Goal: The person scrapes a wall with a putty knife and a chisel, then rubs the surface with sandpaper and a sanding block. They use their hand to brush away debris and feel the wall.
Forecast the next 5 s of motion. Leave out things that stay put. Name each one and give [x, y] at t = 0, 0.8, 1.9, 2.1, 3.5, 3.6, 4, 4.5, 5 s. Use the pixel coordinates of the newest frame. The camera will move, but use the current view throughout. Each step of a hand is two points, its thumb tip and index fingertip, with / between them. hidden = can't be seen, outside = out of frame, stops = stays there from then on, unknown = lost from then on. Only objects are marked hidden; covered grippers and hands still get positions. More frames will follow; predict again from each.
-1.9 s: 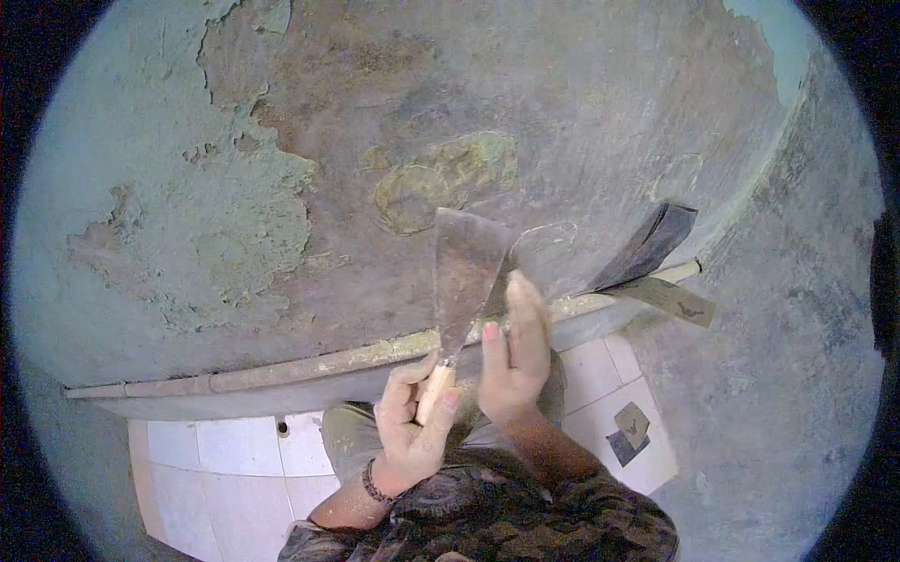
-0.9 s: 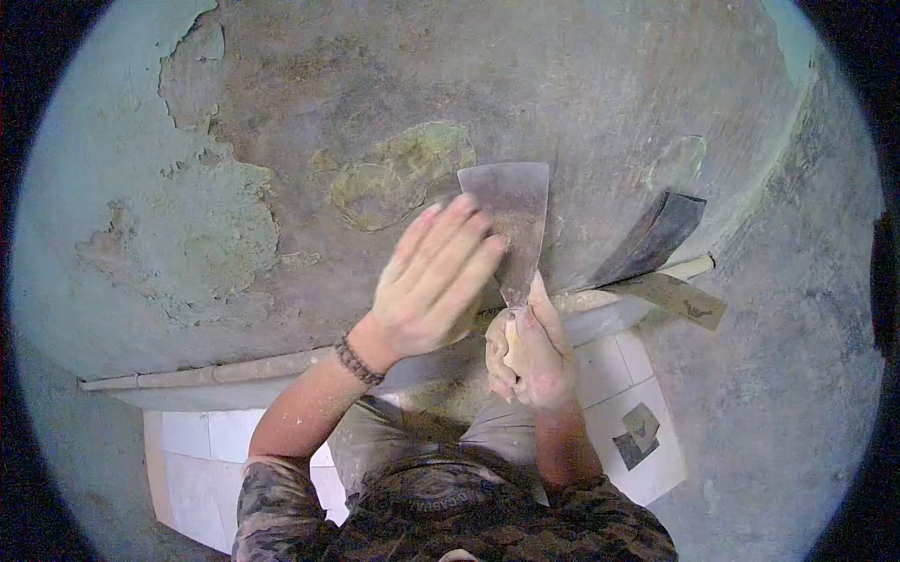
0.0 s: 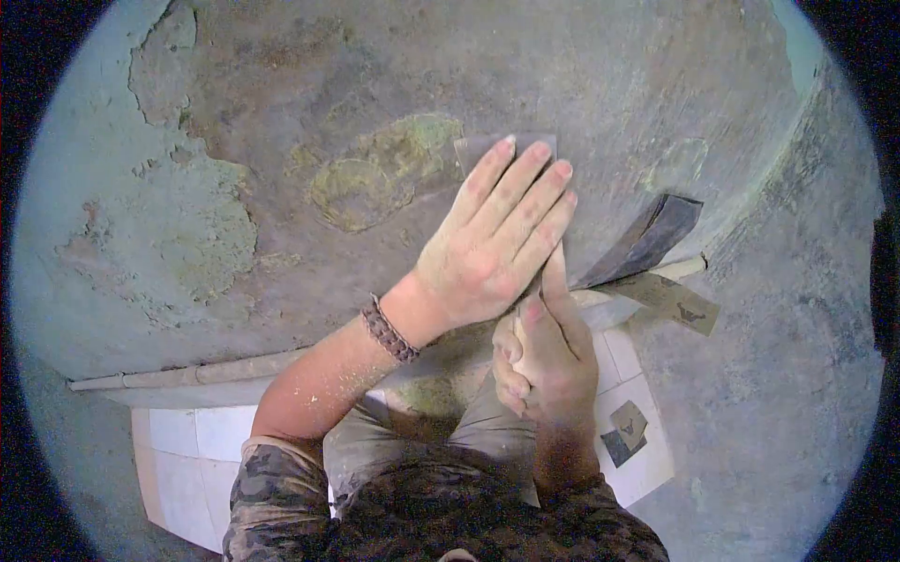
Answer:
putty knife with wooden handle: [523, 256] [526, 264] [519, 279] [517, 278] [499, 250] [497, 255] [491, 253] [484, 262] [489, 271]
left hand: [541, 251]/[565, 202] [546, 254]/[569, 212] [536, 270]/[558, 232] [536, 266]/[558, 228] [517, 242]/[539, 202] [520, 238]/[545, 201] [514, 240]/[539, 204] [509, 242]/[534, 204] [517, 249]/[538, 215]
right hand: [533, 304]/[536, 259] [537, 307]/[546, 255] [527, 317]/[536, 273] [524, 314]/[535, 269] [501, 302]/[525, 252] [504, 304]/[531, 251] [494, 305]/[526, 255] [491, 299]/[524, 252] [496, 308]/[523, 257]

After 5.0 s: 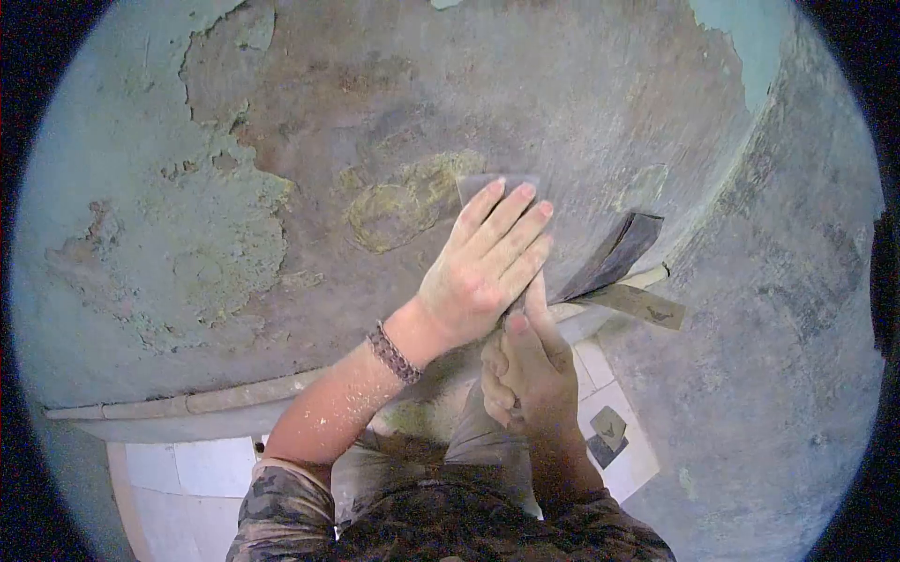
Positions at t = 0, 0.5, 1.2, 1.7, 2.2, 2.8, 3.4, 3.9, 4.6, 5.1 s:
putty knife with wooden handle: [508, 281] [513, 274] [503, 284] [495, 308] [537, 311] [576, 111] [545, 152] [511, 157] [456, 156] [409, 147]
left hand: [529, 262]/[546, 234] [531, 258]/[549, 231] [523, 277]/[539, 250] [512, 301]/[528, 272] [478, 263]/[500, 208] [590, 107]/[625, 59] [563, 144]/[588, 107] [536, 125]/[557, 87] [488, 125]/[510, 86] [438, 86]/[460, 45]
right hand: [522, 308]/[528, 270] [521, 308]/[527, 270] [508, 322]/[510, 288] [504, 336]/[506, 302] [538, 360]/[551, 313] [617, 142]/[570, 100] [592, 183]/[553, 135] [559, 186]/[528, 128] [484, 186]/[476, 124] [393, 142]/[421, 84]

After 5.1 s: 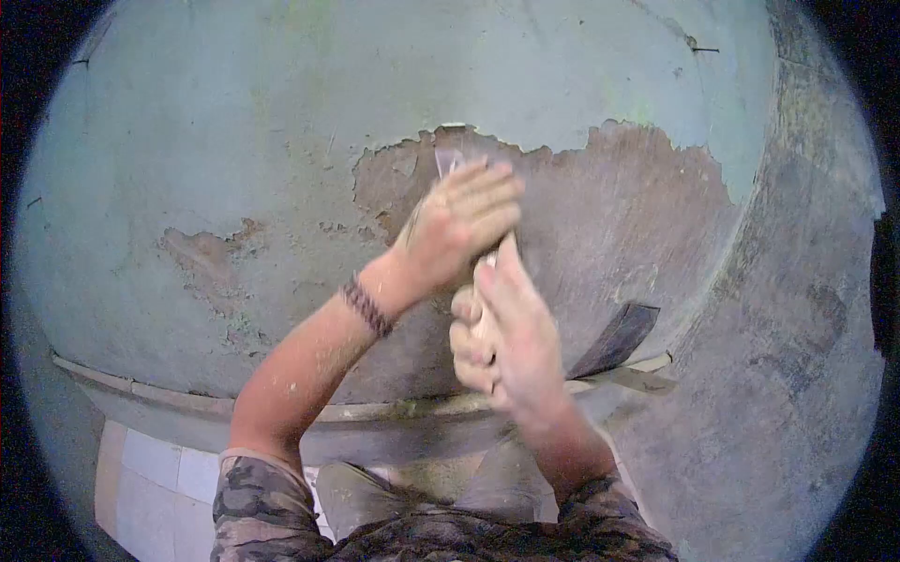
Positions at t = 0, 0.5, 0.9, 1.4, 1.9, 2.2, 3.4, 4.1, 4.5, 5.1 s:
putty knife with wooden handle: [487, 253] [465, 214] [465, 211] [473, 244] [519, 216] [542, 212] [555, 242] [563, 237] [561, 216] [569, 199]
left hand: [500, 224]/[512, 204] [480, 192]/[489, 174] [484, 193]/[496, 175] [492, 220]/[503, 207] [538, 213]/[548, 195] [558, 208]/[567, 194] [565, 229]/[574, 218] [570, 214]/[578, 203] [569, 201]/[580, 192] [576, 188]/[585, 174]
right hand: [491, 254]/[493, 223] [465, 228]/[472, 197] [468, 217]/[466, 188] [473, 249]/[479, 220] [524, 232]/[513, 211] [552, 224]/[539, 205] [568, 254]/[558, 229] [581, 236]/[566, 213] [573, 228]/[566, 200] [586, 203]/[569, 183]

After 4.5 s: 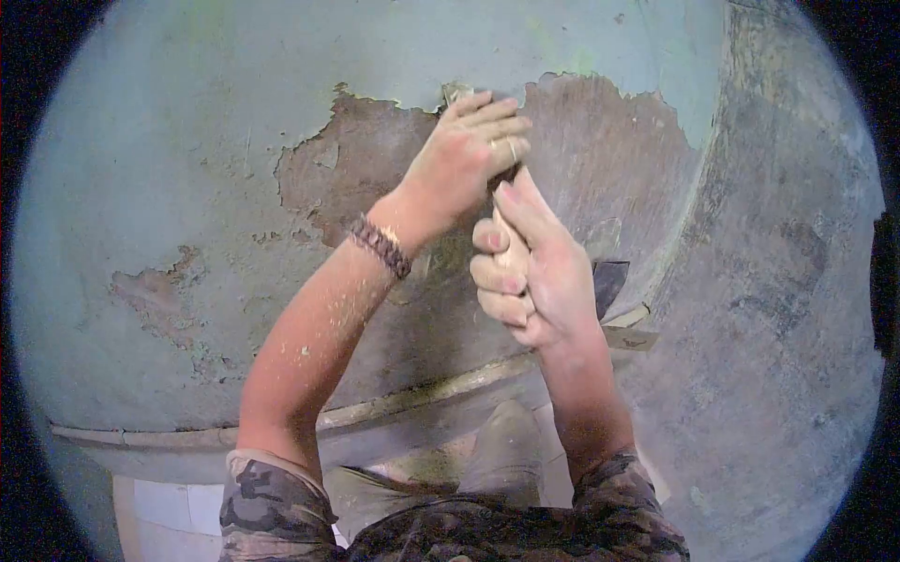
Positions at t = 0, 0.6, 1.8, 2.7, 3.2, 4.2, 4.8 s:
putty knife with wooden handle: [502, 183] [508, 162] [537, 212] [573, 180] [558, 193] [543, 187] [520, 158]
left hand: [511, 165]/[522, 153] [515, 150]/[524, 133] [543, 179]/[553, 167] [571, 163]/[578, 156] [562, 164]/[573, 150] [540, 160]/[546, 144] [522, 143]/[533, 127]
right hand: [515, 195]/[505, 164] [525, 164]/[505, 145] [560, 206]/[544, 183] [600, 182]/[588, 188] [585, 182]/[579, 198] [562, 171]/[552, 183] [548, 153]/[531, 177]

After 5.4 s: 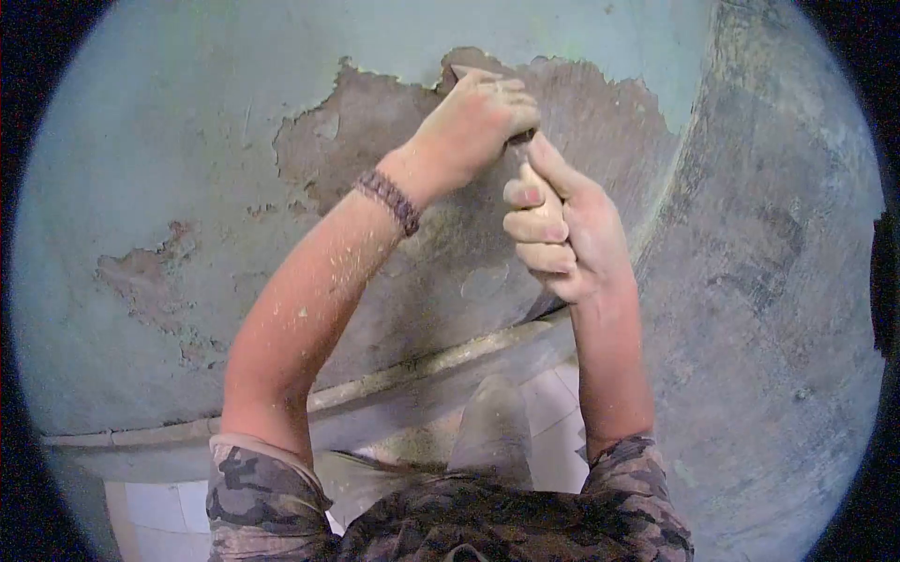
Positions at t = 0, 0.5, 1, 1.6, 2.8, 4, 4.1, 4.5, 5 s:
putty knife with wooden handle: [517, 145] [503, 320] [465, 397] [500, 354] [499, 268] [379, 226] [406, 251] [462, 180] [493, 193]
left hand: [514, 124]/[523, 113] [476, 319]/[505, 285] [525, 158]/[538, 99] [469, 228]/[486, 182] [406, 218]/[400, 158] [389, 205]/[406, 155] [413, 232]/[433, 185] [470, 159]/[488, 114] [486, 163]/[498, 124]
right hand: [543, 139]/[526, 146] [509, 362]/[509, 323] [490, 423]/[481, 395] [513, 393]/[514, 372] [523, 305]/[498, 272] [395, 244]/[387, 206] [427, 265]/[416, 224] [490, 186]/[471, 159] [516, 195]/[489, 165]

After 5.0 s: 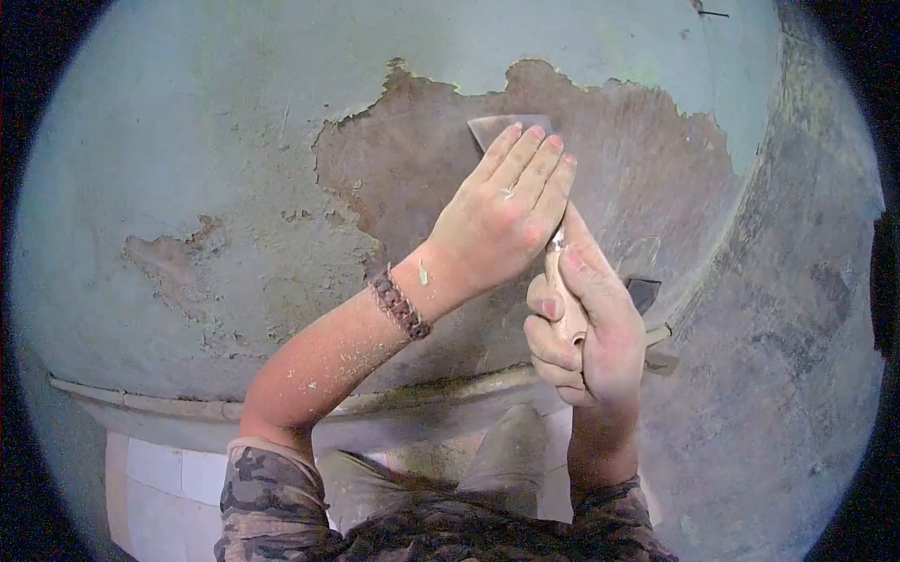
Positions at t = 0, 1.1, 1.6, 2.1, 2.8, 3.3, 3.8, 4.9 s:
putty knife with wooden handle: [551, 233] [556, 210] [559, 221] [573, 195] [555, 187] [562, 202] [507, 230] [508, 281]
left hand: [547, 196]/[565, 153] [557, 171]/[576, 134] [560, 181]/[579, 146] [565, 163]/[584, 126] [557, 153]/[578, 118] [561, 157]/[584, 125] [518, 196]/[543, 159] [490, 232]/[524, 198]
right hand: [578, 244]/[550, 200] [583, 207]/[560, 160] [583, 220]/[564, 178] [601, 203]/[575, 155] [589, 197]/[564, 153] [596, 197]/[566, 158] [532, 247]/[519, 204] [535, 317]/[515, 267]

